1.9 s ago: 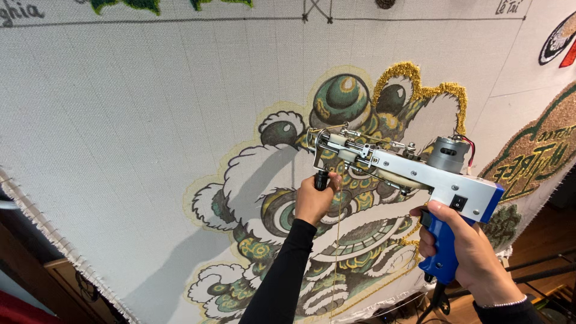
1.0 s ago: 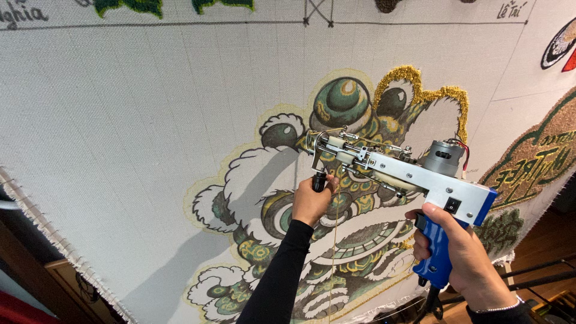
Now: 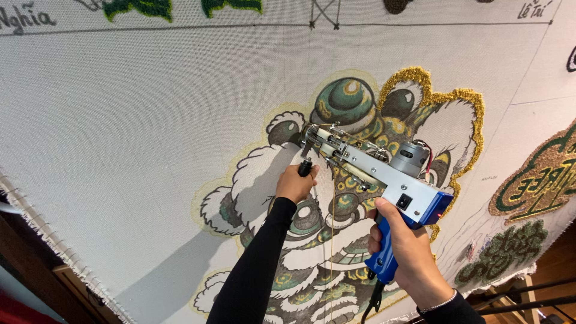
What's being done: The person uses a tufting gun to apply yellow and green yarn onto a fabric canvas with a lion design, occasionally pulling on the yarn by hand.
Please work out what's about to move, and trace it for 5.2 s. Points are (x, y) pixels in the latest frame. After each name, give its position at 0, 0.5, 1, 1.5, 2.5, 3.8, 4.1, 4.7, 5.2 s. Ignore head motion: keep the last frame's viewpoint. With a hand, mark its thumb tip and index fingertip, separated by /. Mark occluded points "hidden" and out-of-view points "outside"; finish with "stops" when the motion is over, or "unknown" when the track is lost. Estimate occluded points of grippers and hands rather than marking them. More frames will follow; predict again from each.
blue and silver tufting gun: (394, 180) (395, 176) (389, 172) (384, 171) (396, 165) (438, 166) (468, 175) (452, 178) (432, 171)
left hand: (318, 167)/(313, 177) (319, 162)/(314, 177) (327, 158)/(324, 169) (331, 154)/(333, 161) (326, 150)/(325, 164) (355, 159)/(358, 159) (368, 164)/(368, 167) (360, 177)/(360, 184) (354, 166)/(353, 174)
right hand: (379, 201)/(372, 215) (380, 199)/(377, 209) (380, 201)/(384, 212) (380, 200)/(388, 194) (384, 192)/(386, 201) (439, 195)/(423, 191) (468, 203)/(457, 206) (454, 208)/(433, 209) (433, 198)/(424, 203)

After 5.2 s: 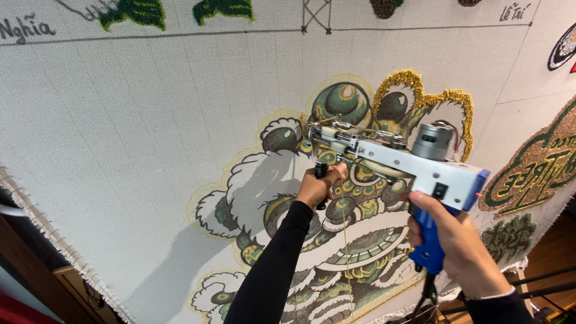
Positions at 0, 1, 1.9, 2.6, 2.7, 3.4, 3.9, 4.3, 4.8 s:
blue and silver tufting gun: (416, 171) (387, 151) (434, 157) (429, 179) (405, 176) (392, 177) (384, 167) (386, 161) (387, 156)
left hand: (342, 168)/(343, 175) (327, 144)/(326, 147) (356, 158)/(355, 157) (353, 180)/(352, 178) (353, 180)/(351, 179) (339, 174)/(338, 173) (329, 158)/(330, 165) (326, 153)/(329, 156) (327, 149)/(328, 150)
right hand: (416, 196)/(408, 202) (380, 174)/(380, 185) (437, 184)/(420, 188) (433, 206)/(417, 210) (432, 206)/(416, 211) (401, 198)/(392, 203) (380, 190)/(380, 198) (381, 185)/(379, 193) (382, 180)/(381, 188)

